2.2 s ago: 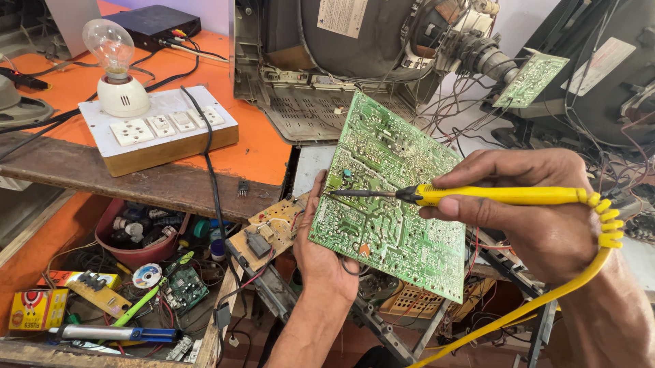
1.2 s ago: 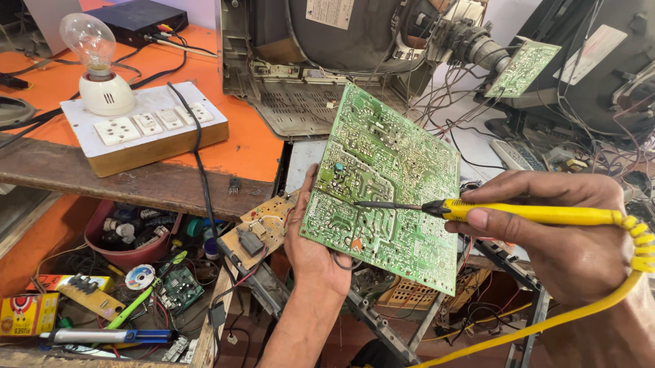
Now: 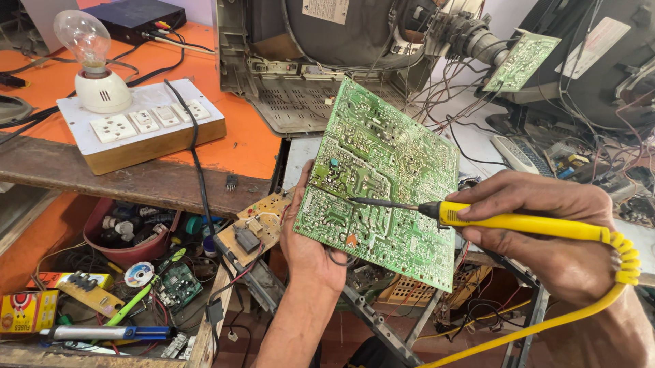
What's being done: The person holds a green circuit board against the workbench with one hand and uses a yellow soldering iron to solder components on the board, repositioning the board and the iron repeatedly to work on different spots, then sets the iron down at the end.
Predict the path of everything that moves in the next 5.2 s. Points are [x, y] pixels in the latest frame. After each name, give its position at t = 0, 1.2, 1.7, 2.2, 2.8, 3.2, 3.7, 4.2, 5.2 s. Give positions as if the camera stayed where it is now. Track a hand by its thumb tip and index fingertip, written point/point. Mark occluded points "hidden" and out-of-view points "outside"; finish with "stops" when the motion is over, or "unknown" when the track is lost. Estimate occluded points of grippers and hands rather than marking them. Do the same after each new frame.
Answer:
large green circuit board: [381, 186] [414, 187] [432, 200] [440, 203] [442, 197] [427, 194] [421, 194] stops
yellow soldering iron: [485, 218] [534, 215] [564, 230] [586, 240] [581, 229] [577, 226] [570, 227] [561, 226] [560, 219]
left hand: [301, 190]/[315, 160] [348, 185]/[352, 156] [364, 194]/[371, 161] [359, 199]/[372, 162] [355, 199]/[378, 159] [368, 207]/[386, 192] [356, 210]/[380, 193] [352, 207]/[377, 190] [355, 198]/[377, 182]
right hand: [473, 236]/[466, 216] [527, 232]/[520, 211] [554, 248]/[549, 224] [575, 259]/[570, 233] [570, 247]/[567, 224] [568, 244]/[565, 220] [560, 243]/[556, 220] [549, 242]/[548, 218] [546, 233]/[546, 214]

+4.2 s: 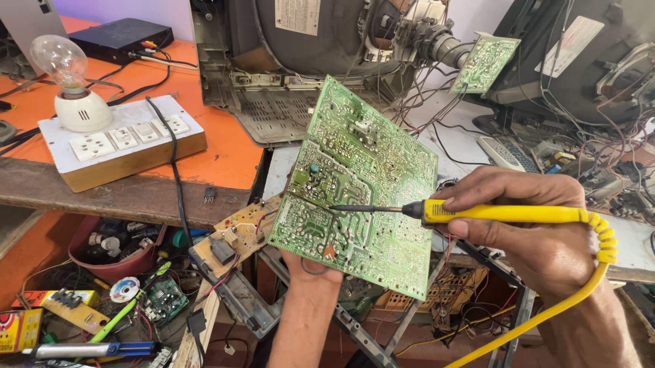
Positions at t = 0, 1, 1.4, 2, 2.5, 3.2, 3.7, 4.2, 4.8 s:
large green circuit board: [355, 190] [355, 191] [351, 189] [349, 189] [351, 188] [353, 187] [347, 184] [341, 183] [339, 186]
yellow soldering iron: [463, 212] [457, 205] [418, 190] [414, 187] [417, 194] [418, 191] [423, 182] [407, 176] [404, 172]
left hand: [289, 207]/[318, 189] [291, 197]/[315, 180] [288, 194]/[312, 177] [286, 195]/[310, 178] [290, 194]/[312, 174] [293, 191]/[316, 175] [287, 193]/[304, 167] [257, 180]/[289, 157] [265, 181]/[289, 160]
right hand: [453, 229]/[450, 204] [446, 220]/[444, 200] [407, 204]/[407, 182] [403, 197]/[400, 174] [403, 212]/[400, 192] [398, 202]/[395, 186] [409, 191]/[408, 172] [391, 185]/[389, 169] [394, 180]/[391, 162]

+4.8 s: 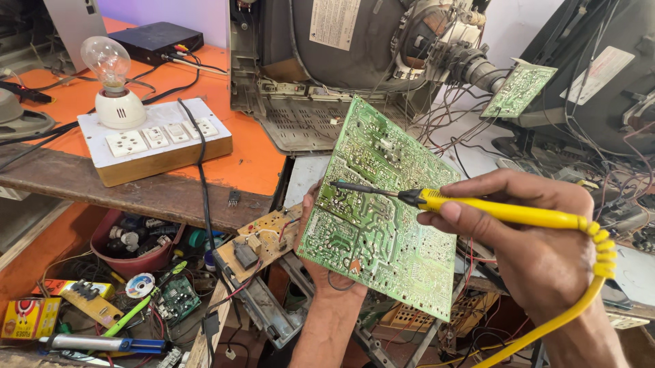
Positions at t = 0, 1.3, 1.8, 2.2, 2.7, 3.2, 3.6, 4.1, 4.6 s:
yellow soldering iron: [463, 205] [452, 216] [448, 212] [448, 215] [454, 210] [466, 205] [491, 221] [491, 229] [488, 230]
right hand: [452, 213]/[448, 193] [431, 226]/[429, 210] [427, 222]/[426, 205] [426, 221]/[427, 205] [432, 219]/[433, 201] [447, 214]/[447, 194] [472, 222]/[469, 204] [471, 234]/[470, 214] [465, 236]/[465, 216]

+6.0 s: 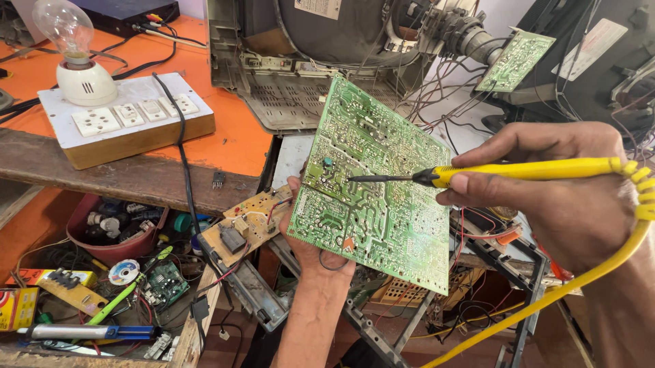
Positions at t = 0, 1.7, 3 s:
large green circuit board: [372, 185] outside hidden
left hand: [292, 180]/[326, 162] [253, 339]/[262, 317] unknown

